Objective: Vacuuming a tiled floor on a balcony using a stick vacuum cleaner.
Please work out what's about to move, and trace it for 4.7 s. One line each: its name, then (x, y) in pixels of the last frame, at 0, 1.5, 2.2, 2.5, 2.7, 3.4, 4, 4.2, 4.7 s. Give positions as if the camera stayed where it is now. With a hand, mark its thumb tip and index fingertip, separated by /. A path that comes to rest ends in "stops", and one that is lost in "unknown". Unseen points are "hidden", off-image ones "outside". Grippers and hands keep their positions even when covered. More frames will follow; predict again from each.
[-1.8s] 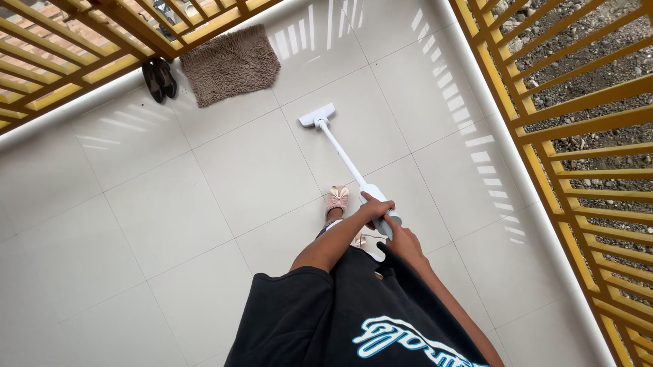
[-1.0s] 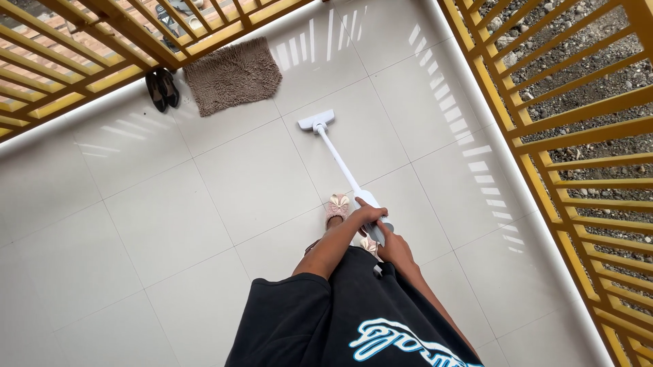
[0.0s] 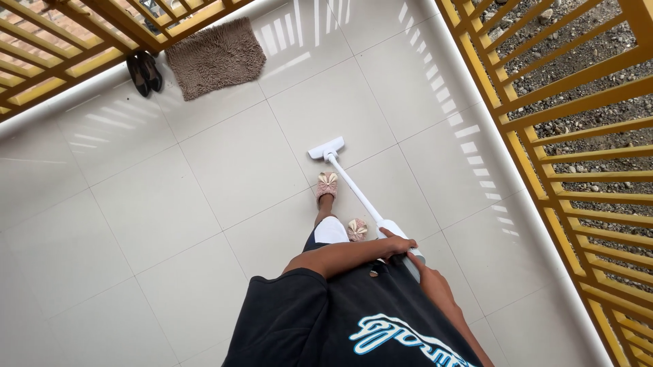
white stick vacuum cleaner: (368, 206) (395, 214) (411, 222) (389, 176) (369, 142) (373, 131) (429, 212) (429, 209) (401, 140)
left hand: (417, 246)/(382, 229) (446, 256)/(406, 236) (459, 254)/(418, 236) (436, 218)/(398, 204) (414, 181)/(376, 170) (423, 168)/(385, 157) (482, 253)/(436, 237) (482, 252)/(438, 235) (449, 178)/(406, 165)
right hand: (397, 287)/(407, 250) (443, 297)/(436, 261) (458, 310)/(461, 272) (434, 248)/(431, 226) (407, 209)/(405, 187) (412, 195)/(406, 173) (487, 291)/(477, 258) (481, 289)/(475, 257) (436, 206)/(433, 183)

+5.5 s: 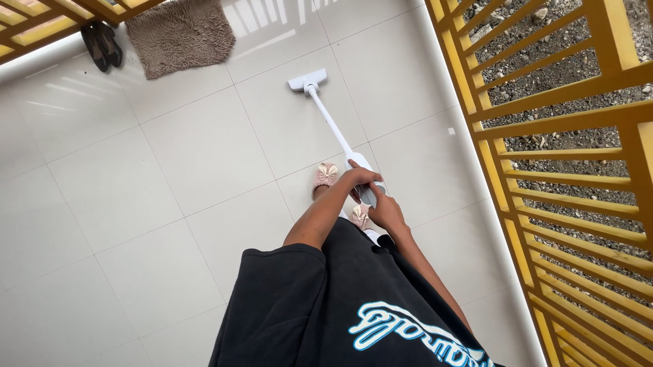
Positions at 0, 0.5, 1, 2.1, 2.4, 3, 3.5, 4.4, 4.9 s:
white stick vacuum cleaner: (340, 138) (396, 228) (400, 205) (371, 93) (398, 141) (444, 204) (417, 134) (428, 127) (462, 194)
left hand: (395, 188)/(348, 162) (450, 276)/(409, 245) (446, 255)/(408, 232) (414, 134)/(376, 119) (450, 186)/(406, 169) (493, 252)/(447, 227) (462, 176)/(421, 164) (483, 168)/(434, 155) (513, 241)/(466, 223)
right hand: (370, 208)/(370, 184) (432, 316)/(439, 280) (433, 289)/(438, 258) (395, 162)/(395, 139) (435, 214)/(433, 189) (483, 288)/(488, 254) (463, 204)/(459, 178) (468, 197)/(463, 172) (514, 279)/(516, 244)

